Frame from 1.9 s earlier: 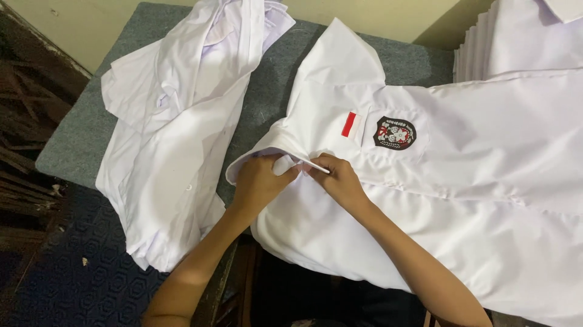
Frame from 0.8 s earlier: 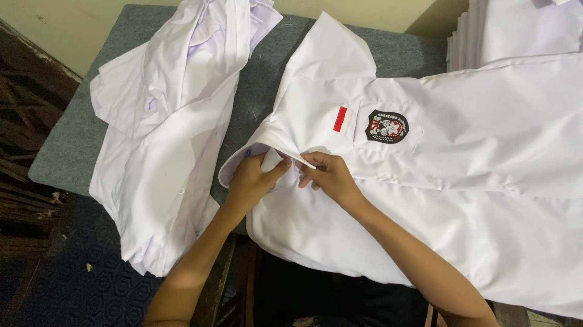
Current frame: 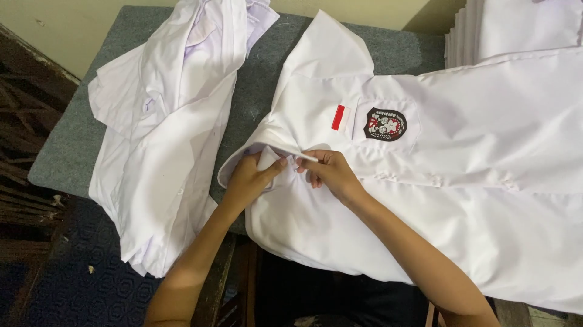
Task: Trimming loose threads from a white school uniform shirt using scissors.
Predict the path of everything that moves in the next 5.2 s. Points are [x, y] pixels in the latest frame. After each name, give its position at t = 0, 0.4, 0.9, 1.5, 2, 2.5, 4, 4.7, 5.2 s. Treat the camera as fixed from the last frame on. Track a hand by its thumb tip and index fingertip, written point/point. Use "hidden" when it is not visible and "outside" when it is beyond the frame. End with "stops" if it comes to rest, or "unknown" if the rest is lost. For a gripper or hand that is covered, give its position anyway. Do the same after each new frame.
left hand: [285, 161]/[280, 170] [285, 160]/[279, 171] [277, 153]/[262, 155] [256, 159]/[243, 168] [248, 159]/[234, 165] [259, 144]/[268, 117] [302, 145]/[300, 158] [303, 145]/[303, 153] [300, 148]/[298, 157]
right hand: [300, 163]/[297, 159] [298, 166]/[296, 159] [300, 169]/[300, 162] [286, 169]/[293, 166] [290, 167]/[294, 161] [291, 167]/[300, 161] [307, 164]/[309, 170] [305, 160]/[308, 161] [312, 164]/[310, 159]

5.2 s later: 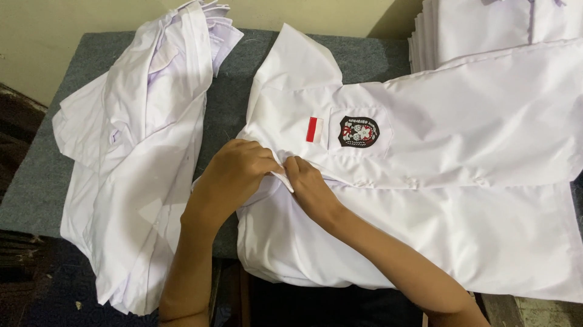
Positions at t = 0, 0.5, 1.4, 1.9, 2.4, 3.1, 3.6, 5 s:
left hand: [275, 167]/[274, 176] [269, 168]/[270, 177] [269, 168]/[270, 175] [253, 163]/[255, 170] [221, 169]/[249, 164] [242, 182]/[242, 159] [234, 159]/[235, 148] [304, 178]/[297, 145]
right hand: [291, 179]/[289, 174] [294, 170]/[290, 166] [284, 180]/[288, 175] [278, 183]/[279, 172] [271, 177]/[267, 175] [271, 182]/[267, 182] [268, 185]/[267, 179] [358, 194]/[351, 169]

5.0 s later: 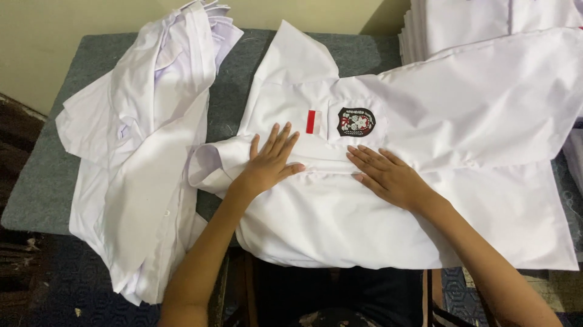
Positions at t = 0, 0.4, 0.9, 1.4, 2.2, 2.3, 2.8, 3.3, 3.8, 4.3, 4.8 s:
left hand: [305, 165]/[297, 135] [314, 170]/[310, 167] [318, 161]/[312, 166] [315, 169]/[312, 169] [310, 169]/[304, 172] [311, 166]/[305, 170] [314, 161]/[310, 167] [313, 160]/[306, 165] [316, 161]/[307, 163] [315, 156]/[312, 158] [311, 155]/[313, 158]
right hand: [356, 179]/[349, 156] [339, 169]/[340, 166] [340, 159]/[341, 156] [332, 148]/[329, 141] [235, 115]/[232, 116] [240, 115]/[234, 111] [333, 123]/[330, 118] [313, 176]/[316, 170] [315, 174]/[321, 171] [313, 174]/[317, 165] [313, 173]/[322, 168]

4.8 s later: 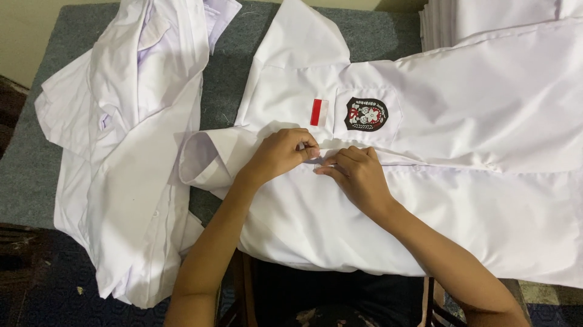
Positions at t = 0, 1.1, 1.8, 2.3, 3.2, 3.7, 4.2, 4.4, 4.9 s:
left hand: [315, 151]/[318, 154] [317, 146]/[314, 158] [309, 167]/[309, 173] [304, 163]/[307, 160] [300, 170]/[302, 166] [298, 169]/[301, 167] [305, 169]/[304, 163] [311, 165]/[307, 163] [302, 188]/[308, 168]
right hand: [317, 171]/[327, 166] [319, 165]/[327, 164] [321, 165]/[327, 165] [320, 167]/[319, 167] [320, 172]/[315, 166] [321, 171]/[322, 168] [322, 167]/[323, 166] [320, 167]/[321, 161] [319, 167]/[321, 161]

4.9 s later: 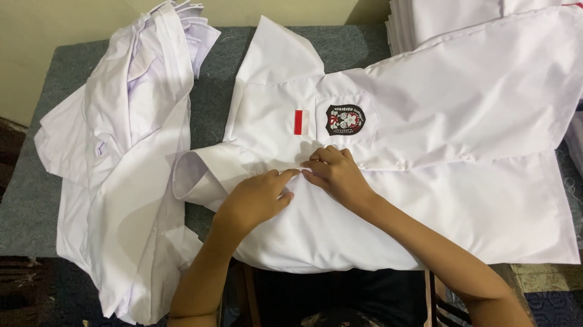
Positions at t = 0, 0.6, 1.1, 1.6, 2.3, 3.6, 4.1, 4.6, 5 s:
left hand: [289, 194]/[294, 175] [290, 195]/[294, 170] [288, 187]/[294, 170] [288, 186]/[293, 170] [299, 168]/[297, 167] [301, 165]/[297, 160] [301, 160]/[301, 157] [295, 167]/[298, 165] [302, 162]/[301, 165]

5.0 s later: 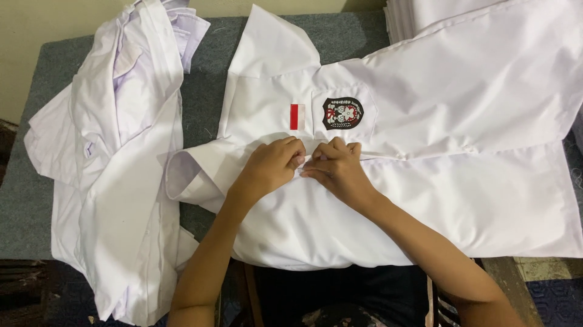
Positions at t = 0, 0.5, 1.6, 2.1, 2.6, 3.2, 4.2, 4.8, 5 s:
left hand: [299, 157]/[298, 160] [300, 156]/[302, 163] [293, 152]/[284, 167] [294, 172]/[292, 168] [294, 167]/[287, 171] [295, 171]/[288, 176] [277, 142]/[270, 119] [289, 167]/[260, 120] [287, 166]/[288, 136]
right hand: [304, 175]/[307, 168] [305, 170]/[307, 166] [304, 169]/[306, 160] [302, 170]/[303, 164] [306, 167]/[305, 166] [300, 169]/[306, 172] [321, 174]/[312, 169] [379, 171]/[366, 166] [381, 172]/[371, 167]

